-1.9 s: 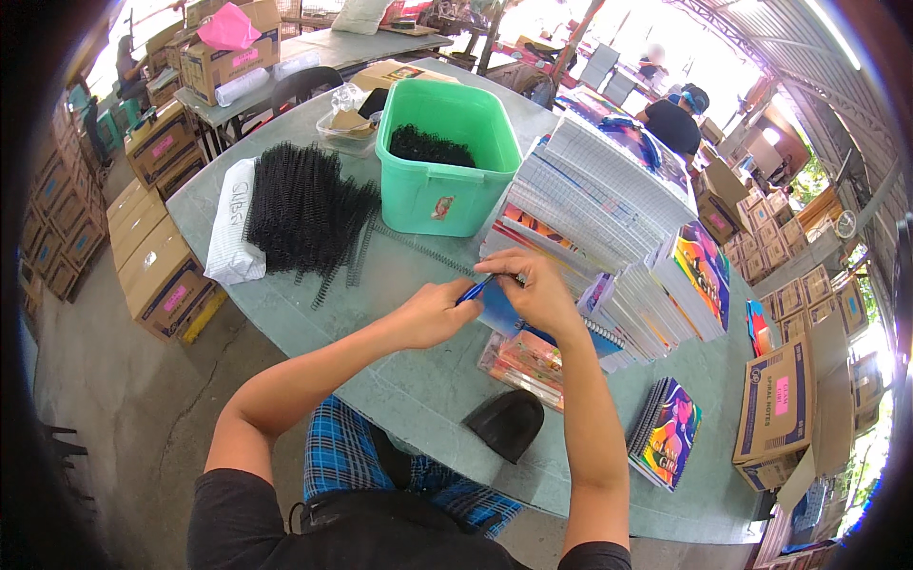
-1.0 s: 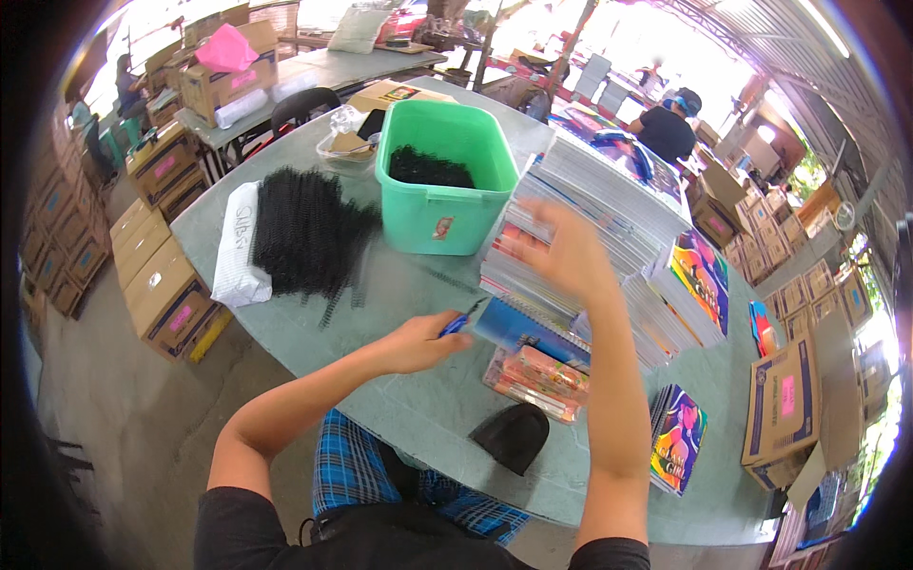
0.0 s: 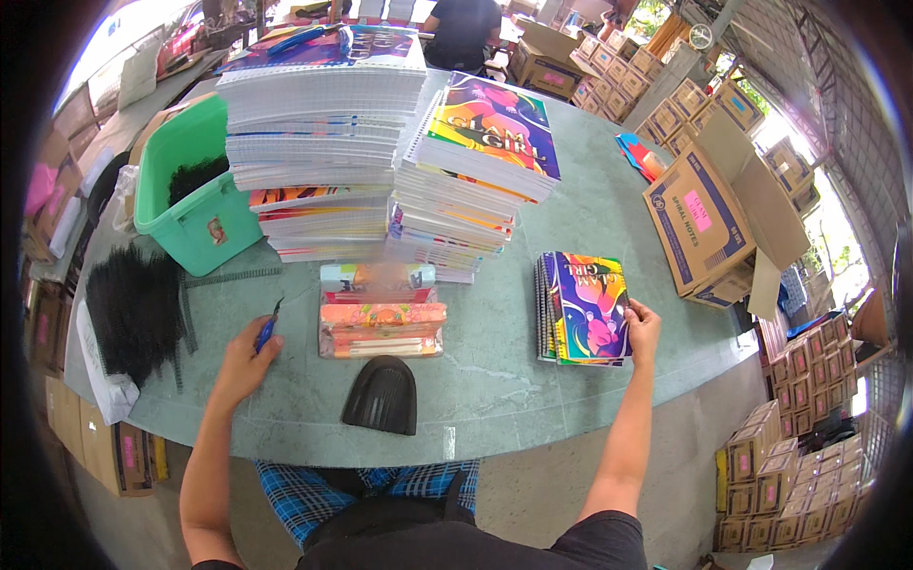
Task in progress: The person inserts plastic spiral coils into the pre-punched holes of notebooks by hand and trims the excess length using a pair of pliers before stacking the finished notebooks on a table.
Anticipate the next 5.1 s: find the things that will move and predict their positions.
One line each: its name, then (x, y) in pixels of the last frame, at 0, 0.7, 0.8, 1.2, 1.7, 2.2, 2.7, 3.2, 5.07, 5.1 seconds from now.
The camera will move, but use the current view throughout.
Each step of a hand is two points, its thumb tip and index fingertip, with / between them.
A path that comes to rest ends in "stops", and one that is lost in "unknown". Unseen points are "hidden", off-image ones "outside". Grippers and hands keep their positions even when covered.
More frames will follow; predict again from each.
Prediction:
blue-handled pliers: (267, 329) (280, 326) (284, 323) (283, 326) (280, 326) (210, 341) stops
colorful notebook with blue back: (591, 306) (581, 304) (567, 315) stops
bunch of unbound notebooks: hidden hidden hidden (503, 123) (481, 121) (394, 269) (376, 276) (360, 282) (354, 268) (354, 268)
left hand: (278, 341)/(269, 322) (290, 337)/(267, 312) (292, 335)/(269, 312) (292, 338)/(272, 315) (292, 336)/(273, 314) (342, 313)/(337, 251) (326, 280)/(311, 242) (204, 317)/(197, 322) (279, 327)/(266, 289) (290, 334)/(281, 298)
right hand: (625, 311)/(628, 300) (536, 262)/(556, 246) (559, 240)/(571, 228) (447, 156)/(441, 124) (487, 144)/(487, 111) (521, 280)/(521, 230) (448, 253)/(449, 244) (432, 237)/(441, 224) (310, 297)/(312, 276) (308, 297)/(312, 275)

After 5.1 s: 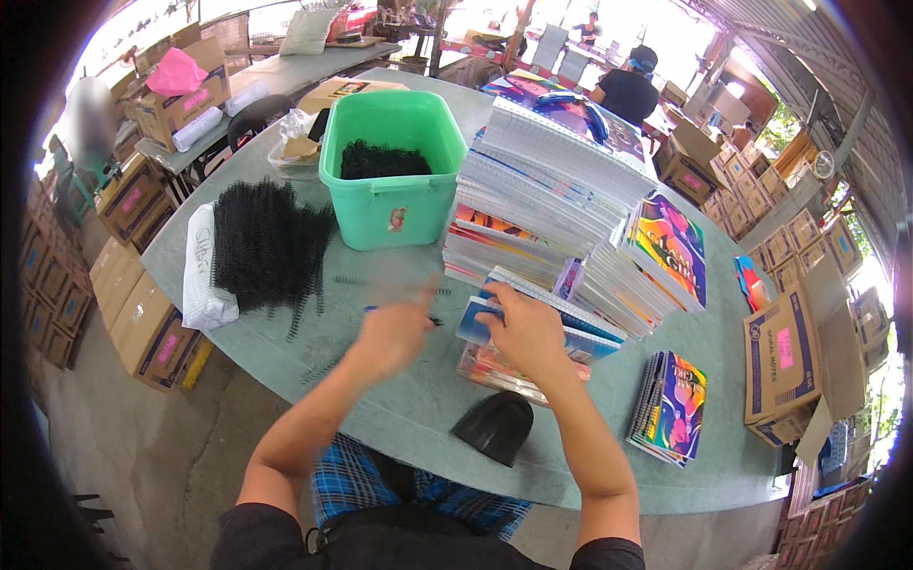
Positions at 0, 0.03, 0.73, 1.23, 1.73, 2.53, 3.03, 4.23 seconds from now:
black rubber pad: (495, 426) (495, 426) (495, 426) (495, 426) (503, 429) (451, 302) (475, 298) (511, 389)
black spiral coil: hidden hidden (410, 293) (426, 301) (412, 312) (406, 269) (401, 237) (486, 298)
left hand: (428, 328)/(428, 290) (436, 339)/(439, 304) (470, 303)/(463, 294) (451, 304)/(446, 295) (508, 425)/(517, 391) (459, 317)/(473, 295) (475, 310)/(487, 286) (522, 363)/(539, 347)
right hand: (483, 318)/(490, 301) (480, 316)/(489, 300) (483, 314)/(485, 298) (484, 308)/(495, 299) (465, 316)/(472, 295) (522, 327)/(517, 318) (531, 329)/(528, 319) (571, 338)/(566, 335)

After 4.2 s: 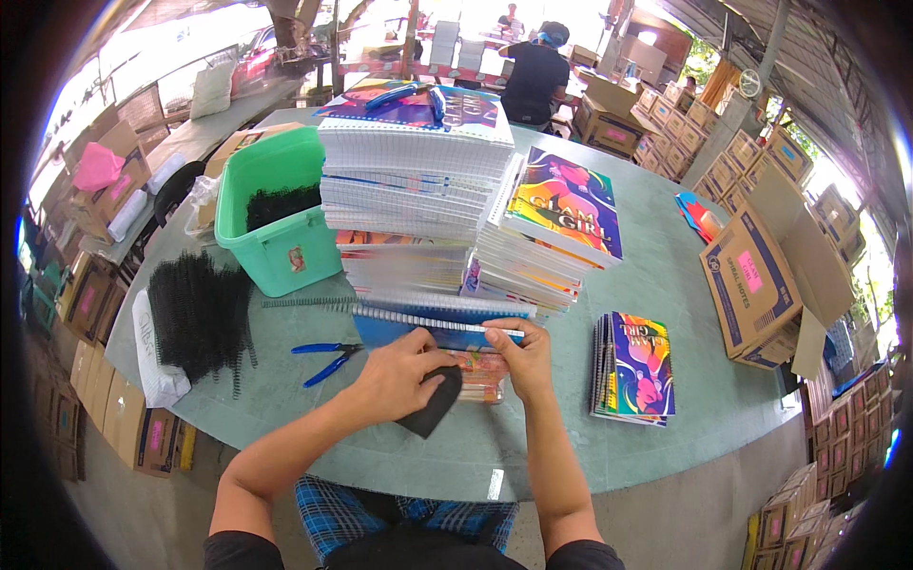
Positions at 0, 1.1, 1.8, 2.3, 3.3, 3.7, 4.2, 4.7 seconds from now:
blue-handled pliers: (331, 358) (331, 358) (331, 358) (331, 358) (331, 358) (331, 358) (324, 360) (323, 337)
black rubber pad: (432, 399) (484, 360) (450, 425) stops
colorful notebook with blue back: (432, 333) (423, 335) (429, 338) (425, 340) (426, 334) (421, 335) (406, 346) (395, 336)
black spiral coil: (388, 315) (404, 317) (422, 326) (409, 329) (427, 317) (422, 316) (403, 329) (414, 308)
left hand: (436, 370)/(447, 351) (474, 340)/(483, 322) (514, 354)/(516, 337) (497, 355)/(492, 340) (516, 358)/(513, 339) (511, 356)/(514, 343) (320, 384)/(325, 356) (349, 354)/(355, 338)
right hand: (485, 332)/(483, 329) (516, 318)/(489, 329) (494, 348)/(493, 336) (509, 350)/(510, 334) (509, 350)/(508, 345) (512, 349)/(512, 344) (419, 349)/(422, 322) (369, 304)/(354, 283)

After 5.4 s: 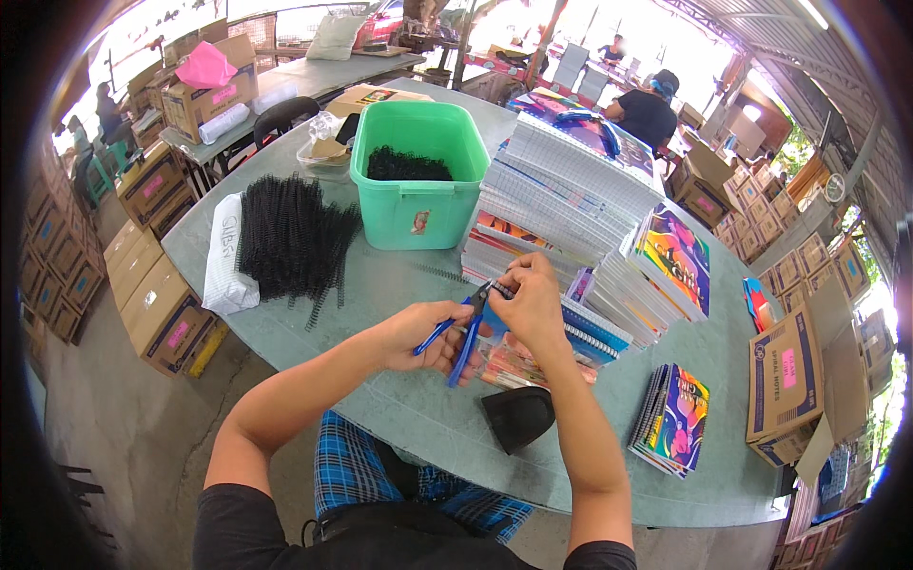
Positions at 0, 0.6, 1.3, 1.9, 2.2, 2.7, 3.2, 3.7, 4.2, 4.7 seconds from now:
blue-handled pliers: (462, 326) (413, 162) (463, 323) (436, 320) stops
colorful notebook with blue back: (542, 328) (535, 335) (775, 399) (682, 415) stops
black spiral coil: (559, 323) (549, 328) (777, 393) (657, 404) stops
black spiral coil: (442, 272) (442, 272) (442, 272) (422, 272) (443, 261) (457, 267) (469, 279) (449, 278) (441, 276) (450, 269)
left hand: (473, 314)/(473, 340) (444, 187)/(437, 195) (419, 329)/(407, 304) (363, 261)/(365, 252) (402, 260)/(397, 249) (445, 276)/(451, 261) (481, 298)/(476, 286) (474, 297)/(467, 292) (466, 300)/(464, 289) (514, 406)/(522, 380)
right hand: (495, 293)/(502, 284) (477, 318)/(478, 306) (758, 396)/(778, 382) (666, 369)/(675, 364) (534, 309)/(543, 287) (481, 333)/(497, 316) (488, 306)/(496, 296) (493, 316)/(490, 298) (493, 300)/(503, 292) (494, 299)/(496, 285)

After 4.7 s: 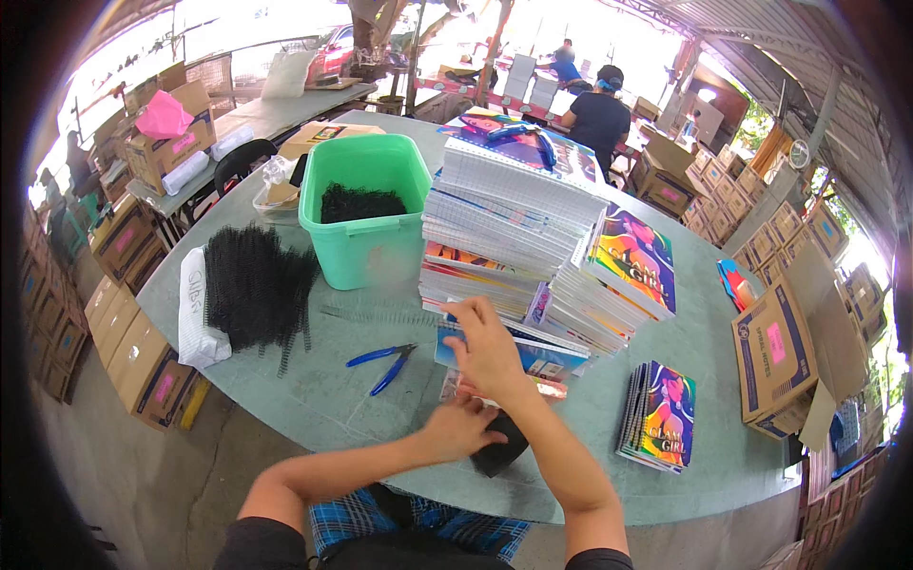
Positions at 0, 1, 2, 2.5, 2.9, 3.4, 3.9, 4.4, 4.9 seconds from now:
black rubber pad: (498, 442) (444, 339) (447, 366) (474, 399) (474, 342) (459, 403) (479, 376) (487, 391) (504, 399)
black spiral coil: (382, 315) hidden (438, 312) (474, 335) (521, 338) (441, 329) (425, 323) (506, 335) (515, 334)
left hand: (491, 430)/(496, 404) (431, 326)/(432, 302) (445, 349)/(455, 330) (475, 359)/(485, 340) (470, 339)/(474, 314) (460, 389)/(462, 369) (471, 356)/(481, 339) (492, 360)/(505, 344) (517, 355)/(530, 339)
right hand: (452, 330)/(452, 315) (503, 348)/(503, 339) (514, 351)/(516, 338) (521, 354)/(519, 347) (549, 363)/(551, 347) (502, 350)/(507, 341) (526, 348)/(524, 348) (542, 358)/(545, 348) (554, 359)/(552, 352)

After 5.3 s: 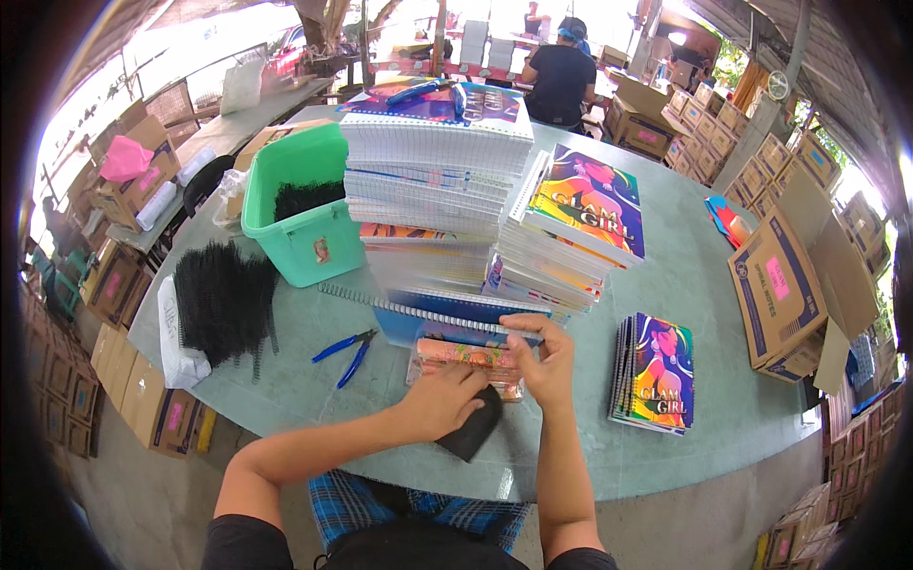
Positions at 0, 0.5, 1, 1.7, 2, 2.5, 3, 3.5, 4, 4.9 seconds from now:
black rubber pad: (469, 423) (450, 415) stops
colorful notebook with blue back: (454, 329) (459, 337) (462, 339) (468, 335) (470, 333) (469, 339) (468, 336) (470, 334) (464, 336) (447, 322)
black spiral coil: (417, 311) (394, 320) (394, 311) (407, 313) (410, 309) (413, 323) (429, 324) (442, 328) (445, 327) (450, 310)
left hand: (478, 401)/(487, 381) (474, 345)/(475, 328) (476, 338)/(468, 323) (478, 344)/(473, 325) (480, 341)/(477, 323) (482, 347)/(479, 330) (480, 344)/(478, 320) (492, 344)/(488, 326) (505, 348)/(502, 327) (542, 356)/(544, 337)
right hand: (504, 339)/(507, 322) (503, 342)/(499, 328) (495, 342)/(499, 331) (507, 343)/(511, 329) (505, 341)/(507, 329) (505, 346)/(511, 336) (511, 341)/(514, 326) (522, 342)/(526, 328) (536, 341)/(535, 330) (536, 351)/(539, 341)

